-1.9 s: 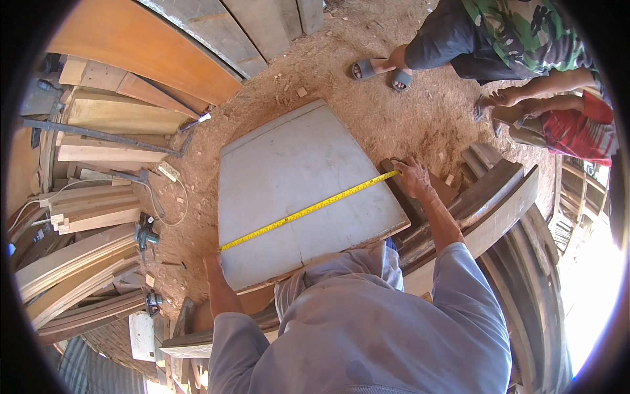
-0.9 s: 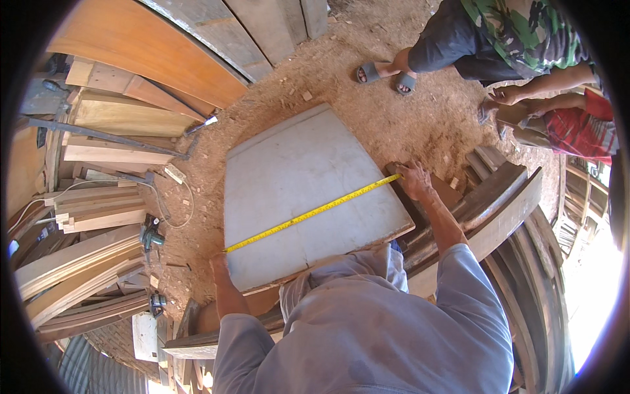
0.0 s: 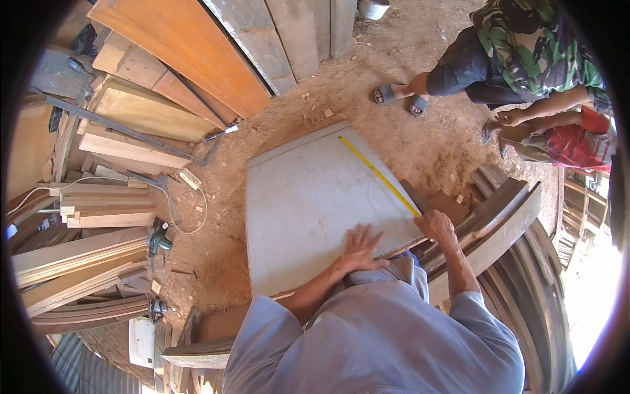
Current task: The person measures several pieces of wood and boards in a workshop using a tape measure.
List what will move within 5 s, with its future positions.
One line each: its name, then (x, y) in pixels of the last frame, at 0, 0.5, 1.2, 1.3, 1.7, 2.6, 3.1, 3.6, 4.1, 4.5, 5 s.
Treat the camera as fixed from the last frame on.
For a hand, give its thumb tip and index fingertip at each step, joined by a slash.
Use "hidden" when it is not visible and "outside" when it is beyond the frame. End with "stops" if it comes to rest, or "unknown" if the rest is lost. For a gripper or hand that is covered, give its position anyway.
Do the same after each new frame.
yellow tape measure: (421, 220) (408, 200) (437, 258) (436, 258) (436, 258) (435, 257) (435, 255) (435, 249) (432, 239) (432, 227) (429, 221)
left hand: (382, 260)/(375, 229) (391, 259)/(395, 232) (389, 256)/(395, 227) (390, 251)/(395, 224) (390, 233)/(396, 218) (389, 229)/(395, 225) (293, 244)/(289, 241) (250, 249)/(246, 254) (249, 250)/(249, 254) (252, 265)/(247, 267) (300, 262)/(281, 254)
right hand: (418, 220)/(426, 223) (403, 197)/(413, 199) (430, 259)/(437, 255) (430, 259)/(437, 256) (429, 260)/(435, 258) (430, 257)/(436, 258) (432, 257)/(438, 257) (432, 252)/(436, 253) (431, 241)/(434, 238) (431, 231)/(434, 222) (426, 227)/(431, 215)

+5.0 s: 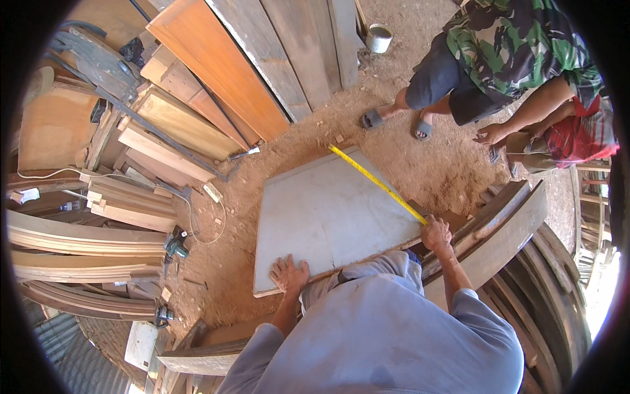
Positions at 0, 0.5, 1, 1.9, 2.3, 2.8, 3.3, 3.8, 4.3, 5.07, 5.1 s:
yellow tape measure: (427, 224) (426, 227) (424, 225) (425, 224) (425, 225) (425, 224) (425, 224) (425, 223) (422, 223) (415, 217) (416, 217)
large grey board: (332, 217) (331, 217) (331, 215) (323, 213) (320, 217) (320, 217) (320, 218) (318, 218) (326, 218) (331, 215) (332, 215)
left hand: (302, 264)/(286, 257) (302, 264)/(287, 258) (302, 265)/(288, 259) (305, 264)/(290, 258) (304, 263)/(291, 258) (306, 263)/(293, 257) (306, 263)/(293, 258) (306, 263)/(293, 258) (304, 264)/(291, 259) (361, 251)/(353, 230) (362, 252)/(354, 230)
right hand: (423, 230)/(429, 218) (418, 238)/(426, 220) (418, 238)/(423, 218) (416, 236)/(420, 219) (418, 234)/(421, 220) (419, 235)/(422, 219) (419, 234)/(421, 220) (418, 234)/(420, 218) (416, 233)/(419, 217) (408, 228)/(412, 211) (409, 228)/(412, 210)

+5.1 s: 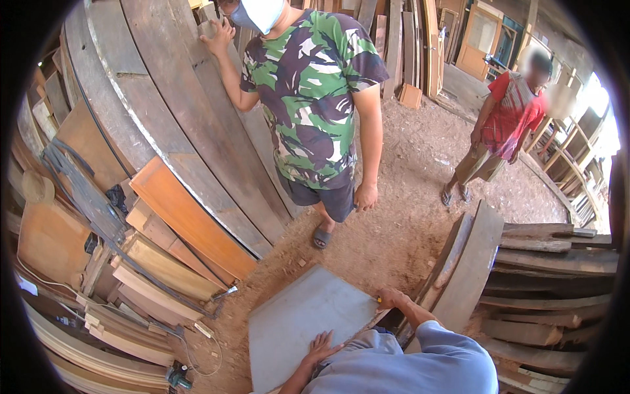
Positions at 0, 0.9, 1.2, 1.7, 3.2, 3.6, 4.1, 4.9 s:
yellow tape measure: (381, 299) (348, 321) (344, 323) (382, 295) (396, 287) (391, 289) (383, 291) (336, 309)
large grey board: (304, 323) (309, 321) (308, 326) (305, 328) (307, 319) (303, 324) (302, 326) (314, 332)
left hand: (342, 345)/(331, 331) (282, 362)/(272, 358) (246, 382)/(245, 386) (249, 382)/(251, 386) (275, 368)/(263, 370) (297, 364)/(284, 361) (302, 358)/(293, 356) (266, 357)/(269, 357)
right hand: (378, 310)/(376, 295) (338, 334)/(337, 320) (339, 336)/(338, 322) (381, 299)/(381, 296) (389, 290)/(391, 290) (386, 295)/(385, 291) (378, 295)/(377, 287) (339, 315)/(330, 310)

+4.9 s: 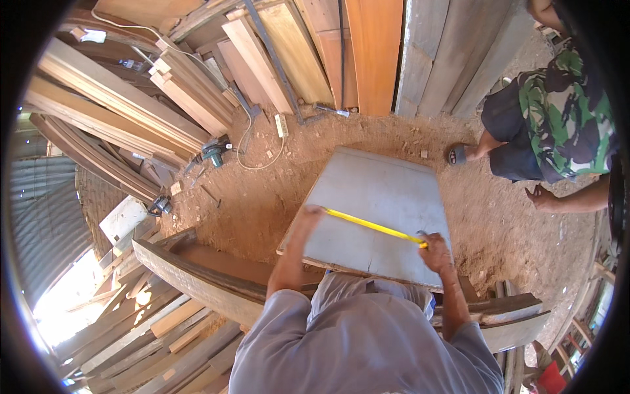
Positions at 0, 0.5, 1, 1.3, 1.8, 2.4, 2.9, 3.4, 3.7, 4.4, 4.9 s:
yellow tape measure: (425, 243) (449, 232) (458, 238) (456, 243) (454, 243) (454, 242) (454, 242) (452, 244) stops
left hand: (325, 212)/(326, 214) (301, 206)/(299, 212) (288, 207)/(287, 212) (281, 208)/(280, 211) (278, 205)/(276, 209) (281, 203)/(280, 207) (287, 201)/(285, 205) (280, 203)/(279, 208) (273, 203)/(270, 207) (275, 201)/(273, 207) (270, 202)/(267, 208)
right hand: (422, 250)/(421, 238) (446, 240)/(445, 228) (457, 240)/(454, 231) stops

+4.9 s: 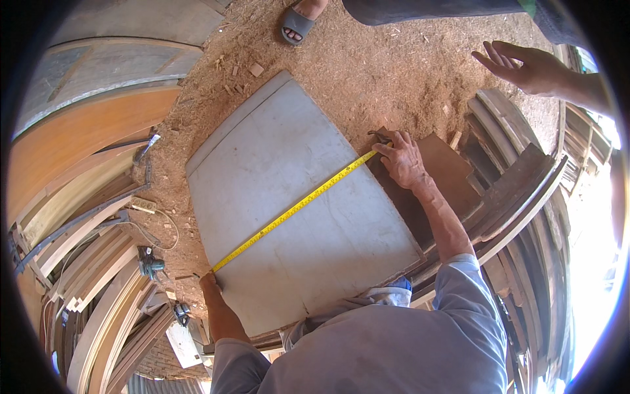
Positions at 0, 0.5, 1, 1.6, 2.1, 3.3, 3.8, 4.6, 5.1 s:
right hand: (387, 161)/(378, 146) (387, 159)/(377, 146) (380, 159)/(375, 146) (376, 160)/(377, 147) stops

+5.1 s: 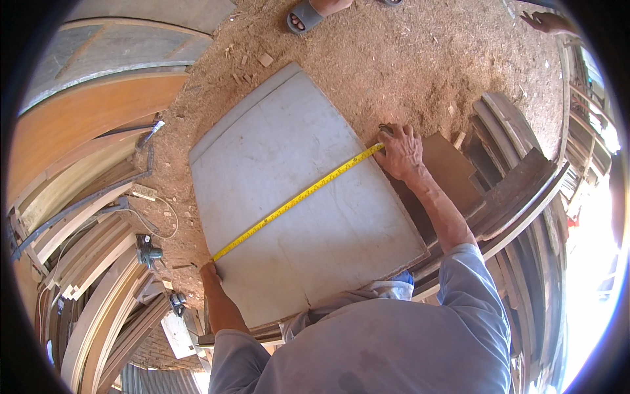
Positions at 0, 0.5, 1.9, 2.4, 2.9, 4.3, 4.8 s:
yellow tape measure: (385, 142) (385, 143) (378, 148) (377, 148) (377, 149) (391, 152) (352, 107)
left hand: (210, 260)/(212, 262) (210, 264)/(211, 265) (209, 263)/(213, 266) (208, 262)/(213, 266) (208, 263)/(212, 267) (213, 254)/(217, 259) (204, 229)/(207, 233)
right hand: (380, 154)/(382, 139) (380, 154)/(382, 137) (379, 151)/(376, 145) (379, 150)/(378, 146) (378, 150)/(378, 146) (385, 157)/(377, 139) (355, 106)/(343, 102)

